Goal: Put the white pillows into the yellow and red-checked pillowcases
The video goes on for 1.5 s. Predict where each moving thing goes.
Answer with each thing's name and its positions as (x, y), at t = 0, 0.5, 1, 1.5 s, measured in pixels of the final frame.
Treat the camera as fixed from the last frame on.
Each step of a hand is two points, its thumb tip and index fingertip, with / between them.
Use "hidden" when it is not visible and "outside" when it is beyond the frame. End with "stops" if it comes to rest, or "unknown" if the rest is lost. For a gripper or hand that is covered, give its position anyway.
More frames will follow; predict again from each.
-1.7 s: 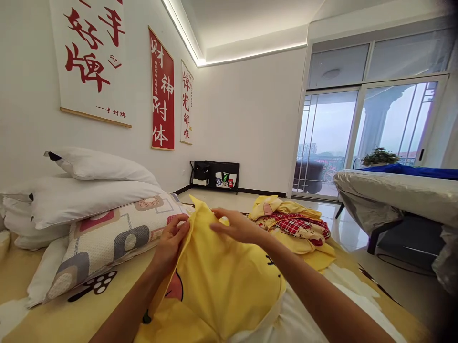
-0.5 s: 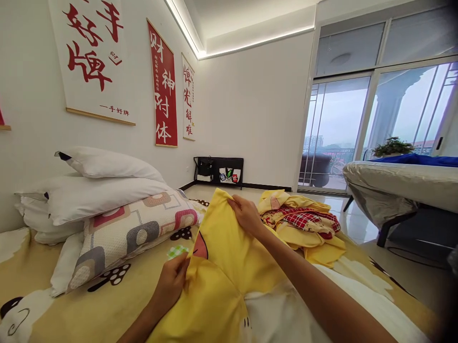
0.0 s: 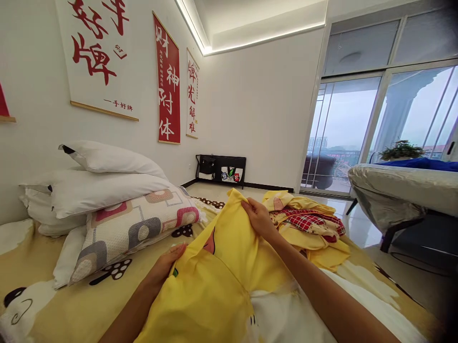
yellow pillowcase with rabbit print: (218, 272) (222, 272) (212, 282) hidden
left hand: (188, 244)/(193, 246) (195, 247)/(196, 249) (209, 246)/(208, 254) unknown
right hand: (242, 201)/(249, 212) (234, 200)/(242, 210) (237, 224)/(233, 211) unknown

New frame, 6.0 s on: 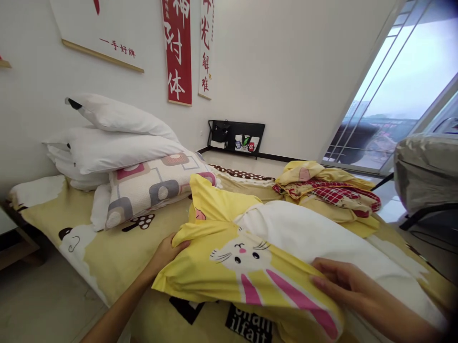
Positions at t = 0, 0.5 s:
left hand: (190, 243)/(188, 240) (191, 273)/(194, 262)

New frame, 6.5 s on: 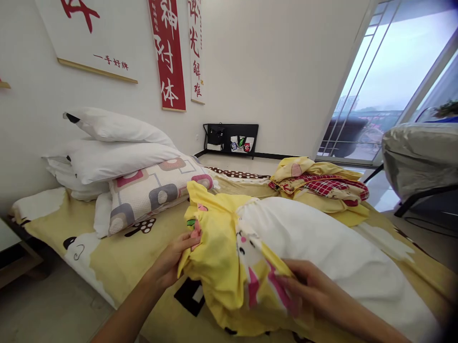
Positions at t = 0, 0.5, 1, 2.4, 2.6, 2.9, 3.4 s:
yellow pillowcase with rabbit print: (229, 252) (225, 256) (219, 266) (202, 226) (205, 220) (205, 219) (212, 221)
white pillow: (329, 252) (329, 252) (329, 252) (319, 257) (332, 255) (340, 260) (338, 263)
left hand: (200, 241)/(202, 239) (172, 235)/(173, 235) (167, 267)/(159, 272) (253, 226)/(262, 224) (256, 217)/(260, 216) (278, 213)/(279, 215) (283, 227)/(287, 229)
right hand: (273, 290)/(275, 298) (311, 292)/(318, 296) (339, 319)/(324, 301) (291, 242)/(286, 217) (284, 261)/(272, 242) (283, 283)/(266, 263) (292, 247)/(282, 242)

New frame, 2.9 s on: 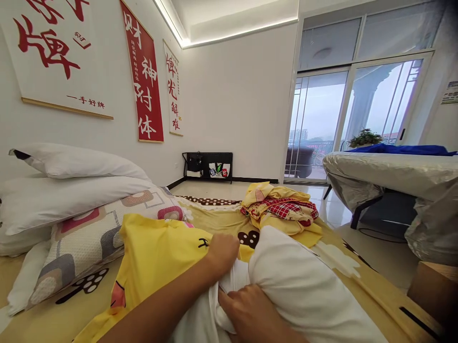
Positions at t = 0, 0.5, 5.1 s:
yellow pillowcase with rabbit print: (157, 262) (163, 264) (162, 279)
white pillow: (276, 291) (274, 294) (263, 296)
left hand: (232, 244)/(235, 246) (235, 261)/(240, 261) (224, 300)/(231, 291)
right hand: (235, 332)/(221, 307) (244, 283)/(238, 277) (307, 330)/(278, 301)

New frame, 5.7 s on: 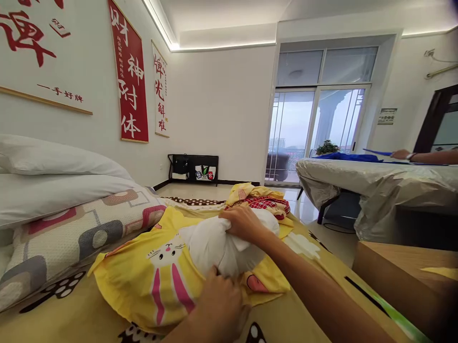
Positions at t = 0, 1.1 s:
white pillow: (229, 243) (247, 275)
left hand: (250, 305)/(237, 301) (221, 326)/(223, 326)
right hand: (226, 225)/(223, 223) (297, 269)/(279, 244)

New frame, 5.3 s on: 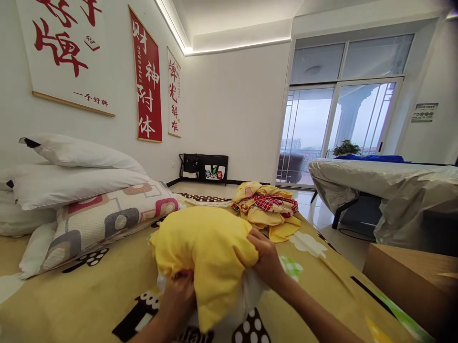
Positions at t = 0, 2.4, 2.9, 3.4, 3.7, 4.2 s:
yellow pillowcase with rabbit print: (206, 250) (220, 208) stops
white pillow: (240, 300) (225, 282) (226, 272) (224, 258) (228, 270) (226, 269)
left hand: (188, 286)/(198, 278) (157, 246)/(156, 249) (177, 269)/(188, 260) (228, 224)/(225, 233) (229, 226)/(227, 230) (233, 242)/(236, 242)
right hand: (245, 249)/(246, 255) (295, 250)/(293, 238) (263, 272)/(256, 255) unknown

